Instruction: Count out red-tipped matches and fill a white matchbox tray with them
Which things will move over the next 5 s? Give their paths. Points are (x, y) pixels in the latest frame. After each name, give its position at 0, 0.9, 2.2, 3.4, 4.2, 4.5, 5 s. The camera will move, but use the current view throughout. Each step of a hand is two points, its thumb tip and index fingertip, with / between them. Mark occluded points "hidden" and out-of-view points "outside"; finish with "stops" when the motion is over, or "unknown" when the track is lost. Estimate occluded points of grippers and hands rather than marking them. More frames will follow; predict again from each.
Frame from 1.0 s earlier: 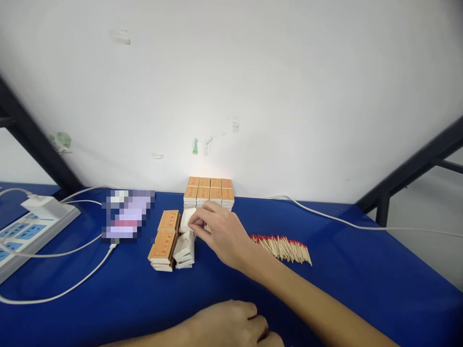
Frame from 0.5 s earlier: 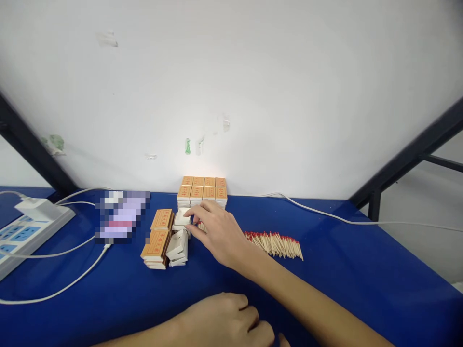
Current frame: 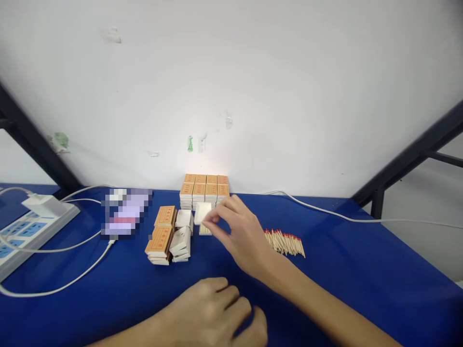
white matchbox tray: (203, 213) (229, 281) (230, 271) stops
left hand: (250, 314)/(254, 317) (225, 288)/(239, 259) (225, 283)/(233, 259) (226, 283)/(236, 255) stops
right hand: (205, 222)/(206, 227) (238, 275)/(239, 286) (243, 238)/(243, 244) (248, 241)/(244, 249) (241, 246)/(243, 256) (240, 246)/(243, 256) (244, 239)/(241, 243)

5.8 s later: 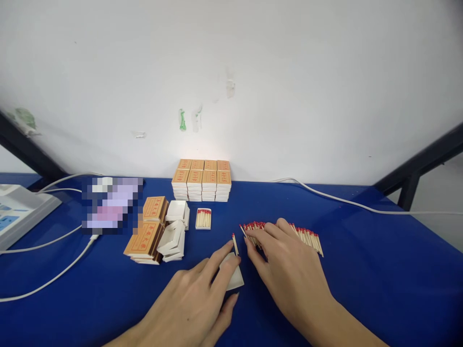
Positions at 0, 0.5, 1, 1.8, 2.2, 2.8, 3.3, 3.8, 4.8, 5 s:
red-tipped match: (244, 232) (244, 232) (244, 232) (240, 234) (238, 236) (236, 243) stops
red-tipped match: hidden hidden hidden hidden (247, 234) (240, 242) stops
right hand: (252, 236)/(251, 244) (253, 236)/(251, 244) (252, 237)/(249, 242) (253, 235)/(242, 228) (254, 237)/(240, 229) (253, 239)/(239, 236) stops

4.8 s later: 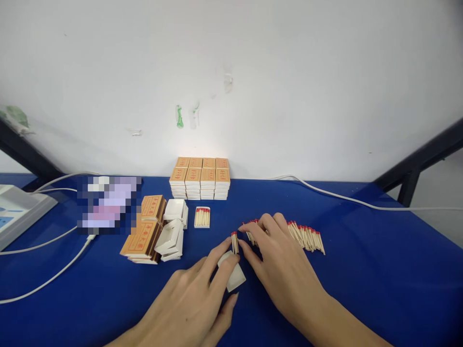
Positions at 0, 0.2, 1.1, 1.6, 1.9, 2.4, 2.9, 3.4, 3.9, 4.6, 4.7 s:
left hand: (227, 289)/(243, 255) (225, 290)/(243, 256) (217, 288)/(235, 259) (216, 288)/(232, 263) (218, 290)/(234, 260) (217, 289)/(235, 257) stops
right hand: (248, 236)/(241, 236) (247, 235)/(240, 236) (237, 251)/(233, 232) (237, 245)/(235, 232) (248, 238)/(246, 244) (249, 239)/(242, 247) (256, 232)/(247, 236) (254, 233)/(245, 227) (252, 234)/(249, 238) (248, 233)/(252, 243) (248, 233)/(252, 243)

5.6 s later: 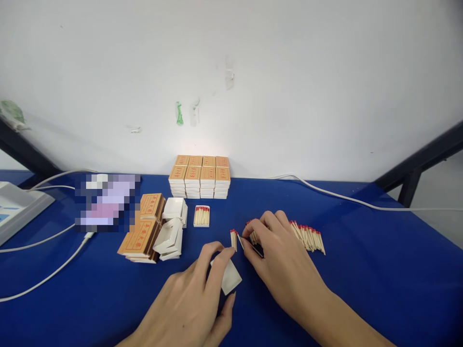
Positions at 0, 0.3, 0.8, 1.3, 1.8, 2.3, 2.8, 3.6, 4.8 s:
right hand: (249, 234)/(248, 242) (253, 239)/(250, 246) (254, 246)/(249, 254) (252, 246)/(247, 254) (250, 242)/(245, 250) (252, 235)/(242, 233) (254, 239)/(240, 235) (251, 233)/(252, 245) (255, 231)/(250, 235)

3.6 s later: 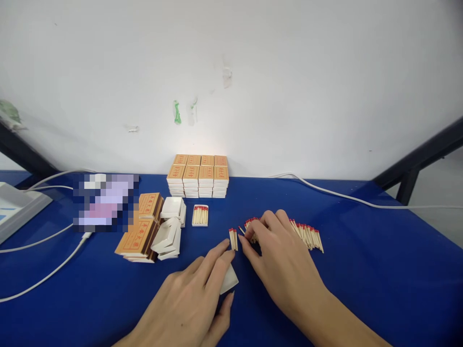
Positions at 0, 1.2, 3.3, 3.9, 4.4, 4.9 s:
right hand: (249, 231)/(251, 244) (253, 230)/(248, 234) (260, 226)/(255, 236) (257, 230)/(255, 239) (250, 232)/(251, 242) (250, 233)/(252, 243)

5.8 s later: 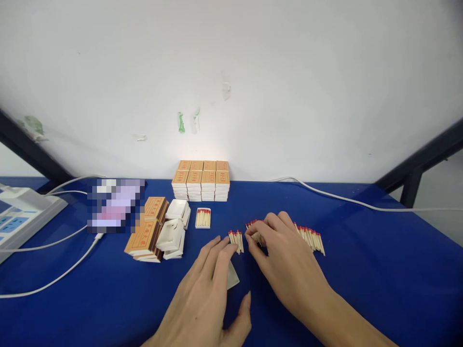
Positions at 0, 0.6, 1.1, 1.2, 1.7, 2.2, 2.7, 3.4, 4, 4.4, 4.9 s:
red-tipped match: hidden (248, 231) (243, 232) (240, 235) (242, 244) (241, 245) (241, 245) (241, 245) hidden hidden hidden
red-tipped match: hidden hidden hidden hidden hidden hidden hidden (249, 230) (246, 233) (245, 241) (244, 247)
left hand: (234, 289)/(243, 245) (236, 290)/(243, 246) (236, 294)/(244, 248) (237, 293)/(245, 248) (237, 295)/(244, 248) (236, 293)/(245, 257) (240, 300)/(243, 260) (239, 290)/(242, 251) (237, 288)/(242, 251) (236, 287)/(241, 251) (238, 295)/(248, 255)
right hand: (253, 232)/(250, 240) (256, 234)/(256, 245) (253, 234)/(254, 245) (253, 234)/(254, 247) (255, 245)/(254, 257) (253, 238)/(252, 252) (261, 232)/(255, 242) (257, 230)/(258, 237) (255, 234)/(258, 246) (256, 242)/(258, 258) (255, 238)/(255, 248)

